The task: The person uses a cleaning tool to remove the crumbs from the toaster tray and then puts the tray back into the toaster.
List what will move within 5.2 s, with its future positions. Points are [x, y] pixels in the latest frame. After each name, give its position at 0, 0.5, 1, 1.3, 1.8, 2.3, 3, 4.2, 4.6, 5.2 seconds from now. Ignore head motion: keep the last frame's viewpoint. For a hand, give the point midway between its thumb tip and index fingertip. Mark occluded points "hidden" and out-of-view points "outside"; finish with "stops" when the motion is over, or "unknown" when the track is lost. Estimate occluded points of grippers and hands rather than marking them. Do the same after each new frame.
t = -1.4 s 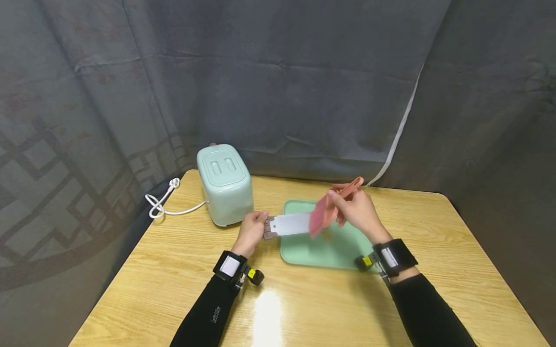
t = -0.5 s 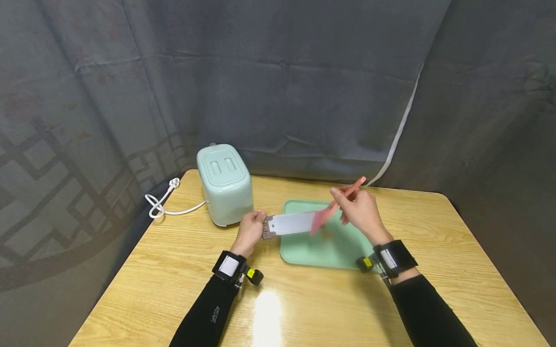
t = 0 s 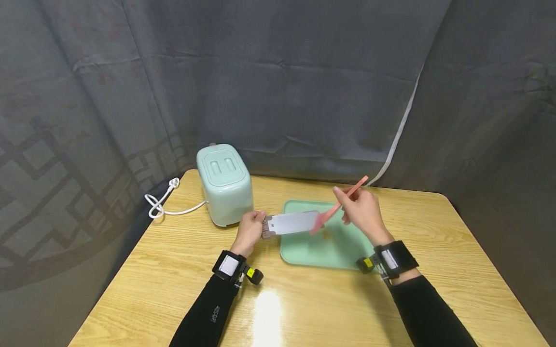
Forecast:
silver metal crumb tray: [292, 224] [291, 223] [292, 223] [292, 224] [291, 223] [292, 224] [308, 227] [283, 228] [285, 228] [288, 228]
pink hand brush: [334, 209] [335, 211] [335, 212] [336, 212] [340, 211] [338, 201] [301, 206] [309, 209] [312, 209] [317, 209]
right hand: [340, 194] [343, 198] [344, 199] [345, 199] [351, 194] [344, 182] [302, 190] [310, 194] [314, 194] [319, 194]

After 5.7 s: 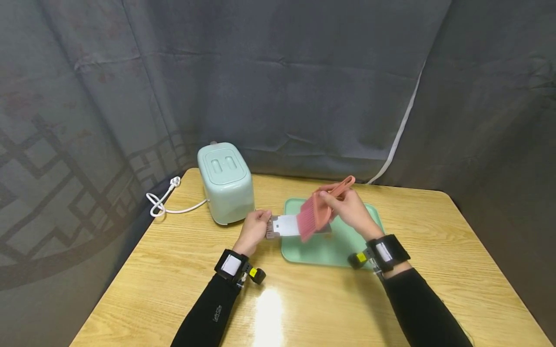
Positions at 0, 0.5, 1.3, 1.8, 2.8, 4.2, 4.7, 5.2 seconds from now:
pink hand brush: [321, 207] [325, 207] [330, 208] [332, 207] [337, 207] [337, 211] [342, 205] [332, 199]
right hand: [323, 192] [328, 191] [334, 192] [336, 192] [343, 193] [349, 197] [355, 192] [338, 184]

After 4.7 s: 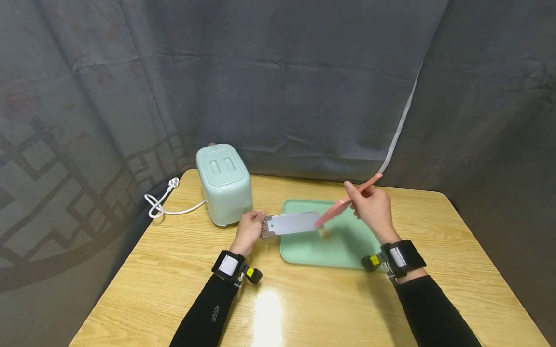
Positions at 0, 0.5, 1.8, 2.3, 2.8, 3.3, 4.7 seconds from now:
silver metal crumb tray: [291, 224] [293, 225] [313, 229] [317, 229] [279, 228] [282, 228] [293, 228]
pink hand brush: [341, 206] [330, 200] [304, 210] [306, 211] [308, 212] [311, 212] [325, 213]
right hand: [354, 193] [336, 185] [304, 197] [307, 198] [310, 198] [313, 198] [329, 197]

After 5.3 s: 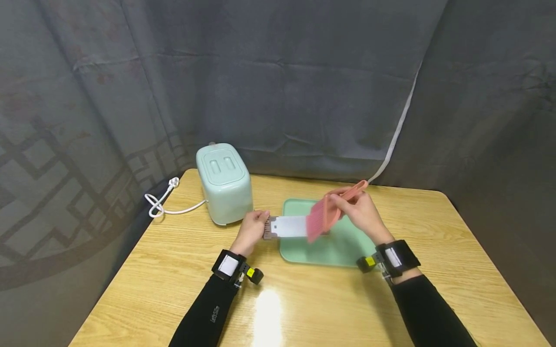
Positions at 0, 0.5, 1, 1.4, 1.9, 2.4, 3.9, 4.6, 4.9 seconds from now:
silver metal crumb tray: [294, 227] [294, 227] [294, 226] [293, 225] [294, 225] [292, 224] [284, 226] [316, 228] [316, 228]
pink hand brush: [330, 211] [333, 210] [335, 209] [336, 209] [337, 212] [338, 214] [311, 203] [304, 210] [305, 210]
right hand: [334, 196] [338, 196] [339, 197] [342, 198] [347, 201] [350, 202] [312, 189] [304, 196] [306, 196]

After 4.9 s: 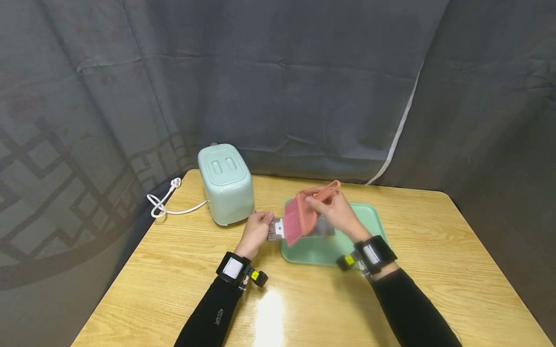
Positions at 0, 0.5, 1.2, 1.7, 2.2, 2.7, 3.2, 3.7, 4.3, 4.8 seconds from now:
silver metal crumb tray: [318, 228] [289, 228] [293, 227] [295, 227] stops
pink hand brush: [307, 210] [318, 211] [325, 210] [329, 210] [334, 209] [338, 209] [340, 211] [342, 213] [346, 212] [354, 210]
right hand: [308, 196] [318, 195] [327, 195] [333, 194] [339, 195] [343, 196] [348, 199] [353, 200] [360, 201] [365, 196]

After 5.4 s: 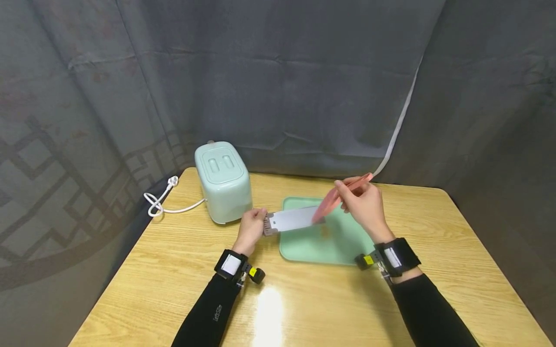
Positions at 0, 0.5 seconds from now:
pink hand brush: [334, 199] [317, 196]
right hand: [342, 184] [321, 182]

